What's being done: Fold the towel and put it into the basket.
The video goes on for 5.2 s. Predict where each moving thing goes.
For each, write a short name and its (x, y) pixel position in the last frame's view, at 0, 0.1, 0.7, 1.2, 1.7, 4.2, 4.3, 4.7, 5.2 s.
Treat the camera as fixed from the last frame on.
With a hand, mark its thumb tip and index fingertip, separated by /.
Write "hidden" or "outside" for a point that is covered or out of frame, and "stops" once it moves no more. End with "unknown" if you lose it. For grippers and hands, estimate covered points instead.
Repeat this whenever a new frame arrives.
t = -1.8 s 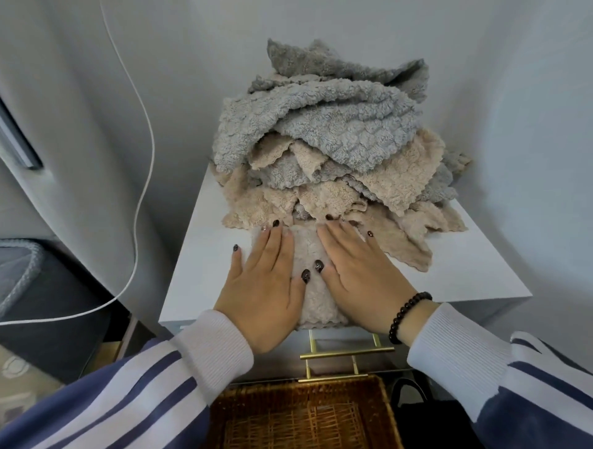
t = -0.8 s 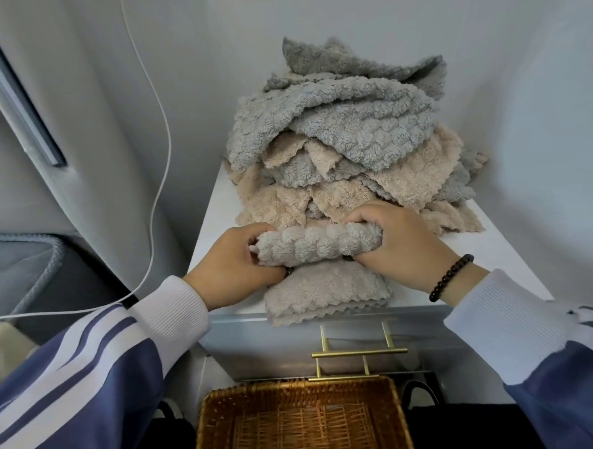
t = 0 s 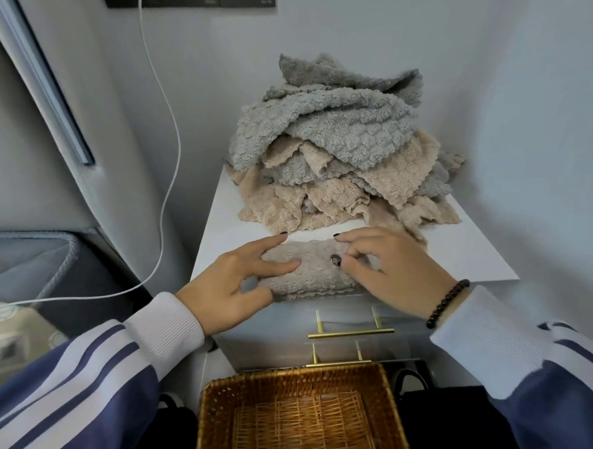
light grey-beige textured towel: (313, 269) (311, 269) (313, 267) (315, 304) (307, 425) hidden (359, 391) stops
left hand: (269, 286)/(303, 263) (283, 264)/(293, 275) (299, 273)/(290, 229) (309, 324)/(309, 284) (293, 419)/(306, 393) (335, 376)/(342, 389) (335, 372)/(340, 381) (326, 351)/(325, 357) (287, 260)/(303, 255)
right hand: (339, 262)/(349, 278) (336, 252)/(353, 271) (329, 261)/(326, 225) (336, 324)/(317, 274) (310, 436)/(313, 418) unknown

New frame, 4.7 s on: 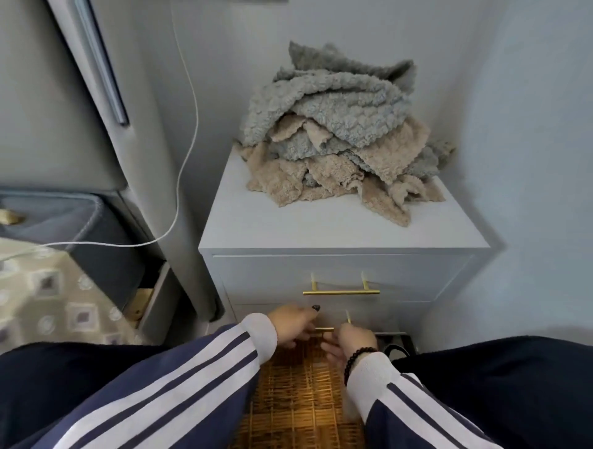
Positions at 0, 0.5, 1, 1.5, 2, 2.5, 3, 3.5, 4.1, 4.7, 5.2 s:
tan textured towel: (300, 130) (300, 130) (300, 130) (300, 130) (318, 58) (326, 35) outside (327, 102) (376, 159) outside (332, 236)
left hand: (318, 306)/(318, 314) (288, 214)/(302, 212) (291, 179)/(304, 172) (295, 172)/(307, 164) (287, 156)/(284, 118) (288, 144)/(269, 93) (309, 137)/(274, 70) (291, 128)/(291, 105) (280, 145)/(283, 139) outside (252, 278)/(245, 282)
right hand: (337, 336)/(328, 337) (375, 222)/(365, 224) (371, 146)/(365, 135) (328, 132)/(331, 117) (350, 58)/(345, 55) outside outside outside/(365, 34) outside/(488, 49) outside (409, 272)/(409, 281)

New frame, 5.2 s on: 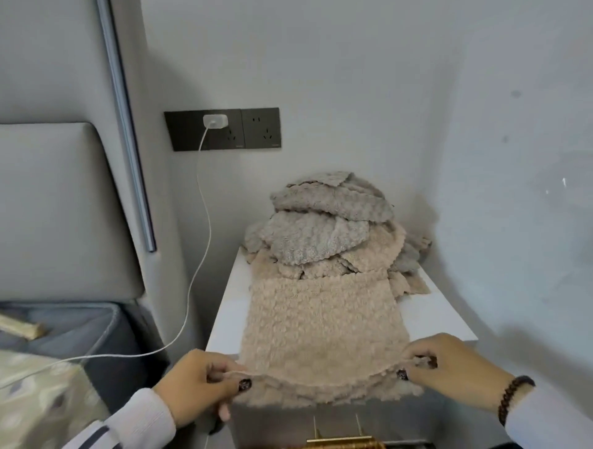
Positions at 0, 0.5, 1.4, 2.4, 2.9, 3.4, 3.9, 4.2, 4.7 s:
tan textured towel: (324, 341) (326, 318) (326, 310) (316, 319) (302, 337) (309, 339) (308, 331) (306, 326) (304, 327)
left hand: (253, 389)/(246, 393) (257, 308)/(261, 310) (275, 282)/(262, 268) (293, 361)/(291, 328) (275, 346)/(276, 349) (252, 316)/(252, 306) (246, 302)/(242, 303) (275, 306)/(278, 292) (292, 341)/(279, 302)
right hand: (400, 374)/(401, 384) (392, 291)/(392, 302) (369, 277)/(382, 264) (328, 352)/(319, 303) (309, 349)/(300, 321) (362, 297)/(359, 296) (364, 289)/(363, 293) (329, 308)/(315, 290) (318, 325)/(326, 290)

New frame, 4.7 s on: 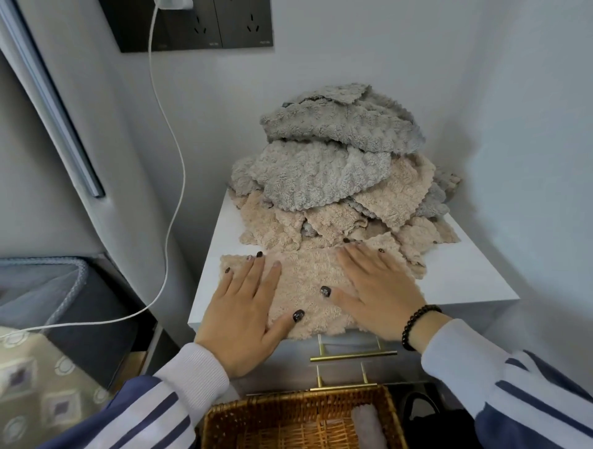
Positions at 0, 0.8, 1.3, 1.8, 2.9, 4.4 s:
tan textured towel: (309, 289) (307, 274) (321, 271) (318, 280) (324, 285) (308, 285)
left hand: (296, 308)/(278, 257) (259, 303)/(271, 281) (225, 223)/(234, 236) (237, 238)/(236, 260) (329, 235)/(335, 237) (296, 293)/(290, 263)
right hand: (327, 285)/(336, 242) (372, 265)/(360, 267) (392, 208)/(417, 235) (398, 231)/(409, 245) (344, 241)/(322, 209) (343, 257)/(352, 249)

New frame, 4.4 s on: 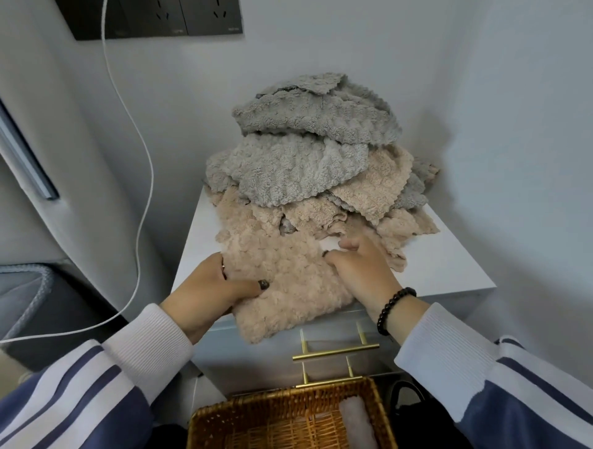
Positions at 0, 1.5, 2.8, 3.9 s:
tan textured towel: (287, 282) (297, 280) (303, 274) (288, 273)
left hand: (274, 292)/(268, 261) (292, 296)/(290, 254) (276, 266)/(254, 296) (262, 264)/(271, 258)
right hand: (323, 252)/(332, 244) (312, 274)/(302, 262) (330, 266)/(339, 263) (314, 261)/(299, 256)

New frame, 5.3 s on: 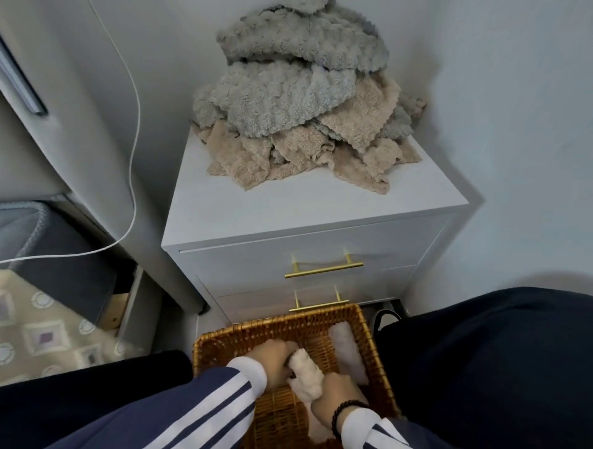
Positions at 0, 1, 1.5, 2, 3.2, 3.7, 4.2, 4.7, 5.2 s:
light grey-beige textured towel: (347, 353) (347, 353) (347, 353) (349, 348) (348, 343) (342, 339) (338, 335) stops
tan textured towel: (309, 386) (341, 372) (340, 369) (340, 379) hidden hidden (352, 378) (350, 405) (350, 405)
left hand: (289, 366)/(297, 354) (336, 383)/(339, 382) (355, 356)/(349, 361) (340, 334)/(337, 338) (354, 328)/(343, 339) (348, 332)/(338, 332) (332, 331)/(327, 333) (308, 297)/(307, 308) (267, 221)/(275, 219)
right hand: (319, 400)/(318, 398) (332, 397)/(337, 384) (348, 400)/(357, 391) (352, 403)/(355, 400) unknown

